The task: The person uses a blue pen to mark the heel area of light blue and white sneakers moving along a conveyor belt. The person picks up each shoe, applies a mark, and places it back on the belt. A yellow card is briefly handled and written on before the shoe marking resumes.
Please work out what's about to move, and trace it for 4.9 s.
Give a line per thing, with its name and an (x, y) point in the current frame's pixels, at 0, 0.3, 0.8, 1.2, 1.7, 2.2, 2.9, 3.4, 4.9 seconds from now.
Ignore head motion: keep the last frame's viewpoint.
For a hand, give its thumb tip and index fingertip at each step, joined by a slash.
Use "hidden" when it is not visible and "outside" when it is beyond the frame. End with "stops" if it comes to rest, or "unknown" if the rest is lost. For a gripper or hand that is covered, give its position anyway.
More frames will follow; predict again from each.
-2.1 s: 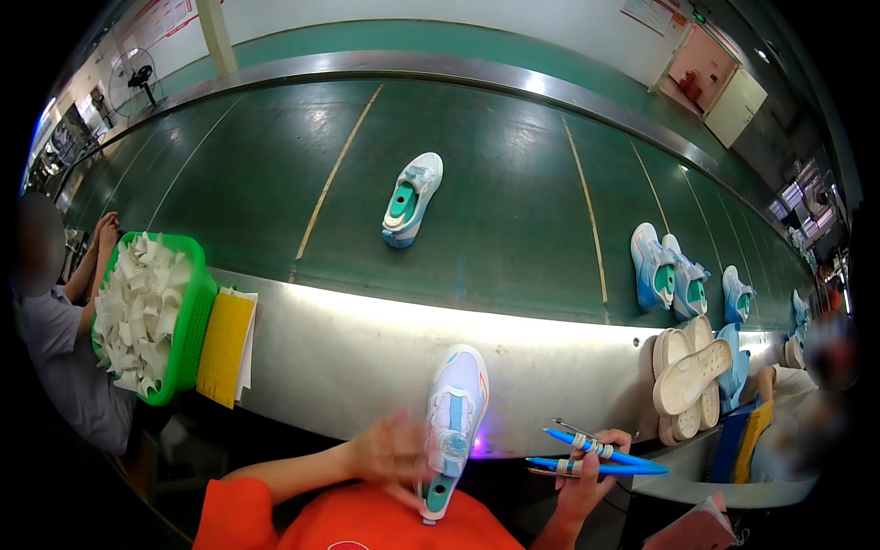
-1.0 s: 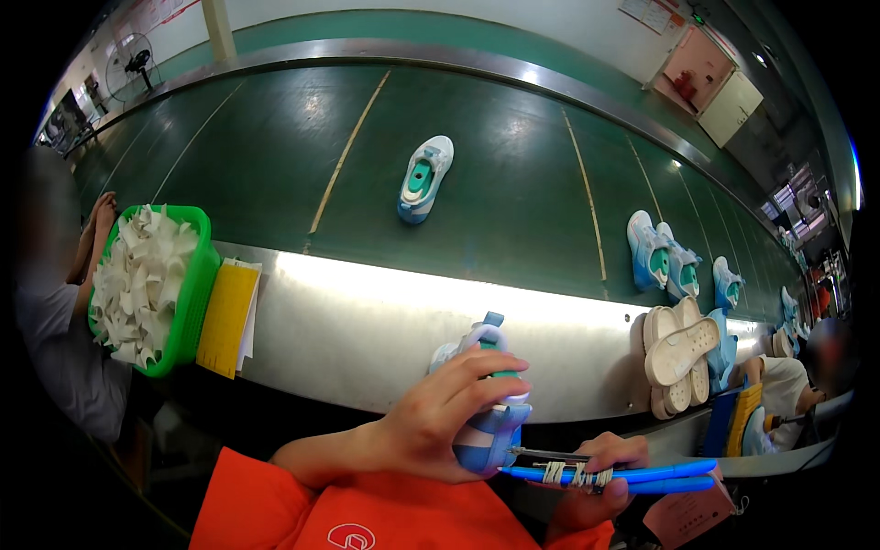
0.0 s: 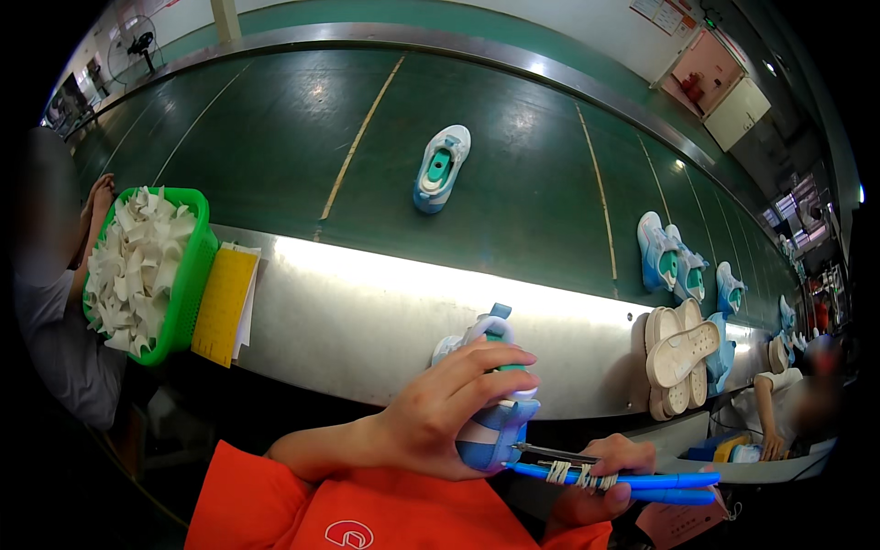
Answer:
light blue and white sneaker: (488, 395) (475, 390) (453, 382) (443, 377) (429, 370) (455, 332) (526, 205) stops
light blue and white sneaker: (441, 169) (441, 169) (441, 169) (441, 169) (441, 169) (441, 169) (441, 169) (441, 169) (430, 330)
bundle of blue pens: (610, 480) (606, 480) (603, 481) (602, 494) (648, 444) (567, 384) (548, 370) stops
right hand: (628, 486)/(604, 464) (623, 488)/(600, 465) (610, 496)/(593, 467) (564, 517)/(574, 466) (658, 444)/(641, 421) (585, 374)/(573, 371) (565, 363)/(552, 359) (562, 359)/(550, 358) (539, 353)/(559, 351)

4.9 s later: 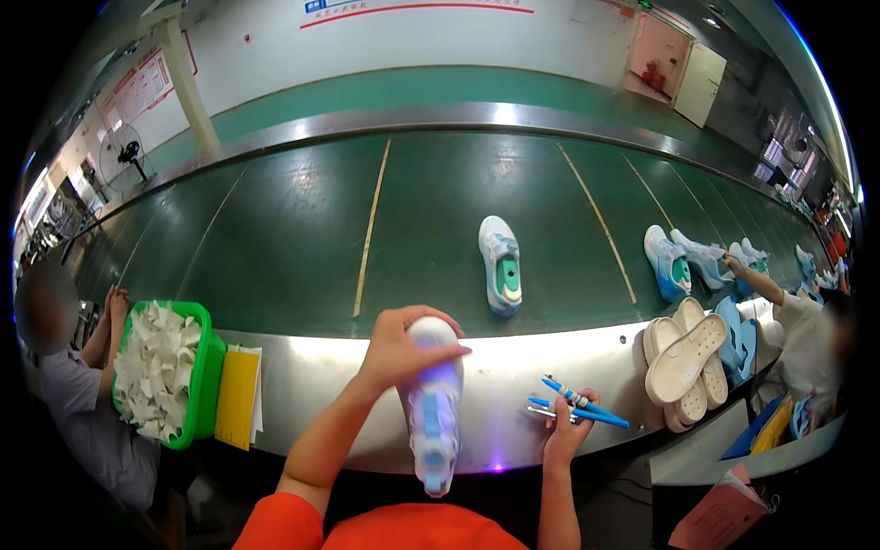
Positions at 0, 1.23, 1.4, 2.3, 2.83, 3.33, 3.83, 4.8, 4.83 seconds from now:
light blue and white sneaker: (433, 406) (462, 460) (462, 458) (465, 461) (450, 416) (433, 418) (426, 426) (415, 468) (415, 468)
bundle of blue pens: (576, 407) (576, 501) (563, 496) (585, 484) (623, 461) (574, 449) (578, 453) (576, 525) (576, 525)
left hand: (464, 353)/(452, 336) (517, 446)/(516, 410) (514, 442)/(513, 406) (517, 448)/(525, 408) (492, 365)/(472, 318) (450, 416)/(410, 352) (446, 489)/(458, 480) (471, 523)/(479, 458) (471, 523)/(479, 457)
right hand: (559, 398)/(580, 391) (550, 515)/(584, 485) (523, 497)/(588, 498) (548, 474)/(620, 470) (608, 455)/(643, 438) (589, 434)/(572, 436) (598, 435)/(577, 437) (590, 533)/(572, 512) (591, 533)/(572, 512)

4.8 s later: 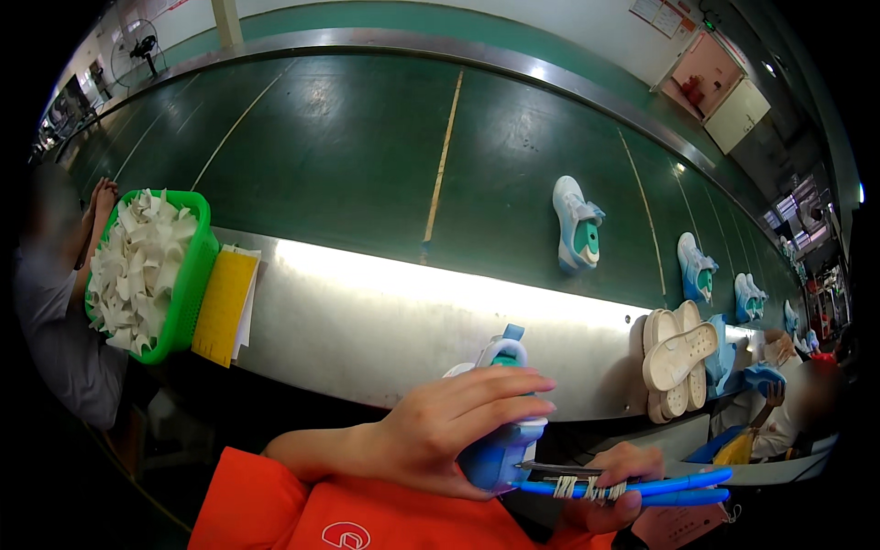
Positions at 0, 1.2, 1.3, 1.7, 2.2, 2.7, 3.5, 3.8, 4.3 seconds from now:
light blue and white sneaker: (498, 415) (496, 413) (495, 413) (496, 411) (506, 408) (484, 388) (582, 232) stops
bundle of blue pens: (619, 487) (621, 502) (620, 503) (619, 502) (621, 513) (655, 435) (594, 420) (583, 410) (571, 438)
left hand: (511, 479)/(547, 407) (513, 477)/(551, 409) (512, 477)/(552, 408) (512, 477)/(554, 405) (520, 471)/(562, 394) (496, 451)/(527, 436) (580, 341)/(604, 306) (578, 494)/(615, 503) (467, 457)/(492, 416)
right hand: (640, 494)/(609, 475) (621, 522)/(604, 487) (622, 520)/(605, 485) (614, 519)/(601, 485) (584, 528)/(596, 495) (683, 429)/(657, 421) (612, 412)/(596, 409) (602, 400)/(585, 397) (577, 433)/(578, 418)

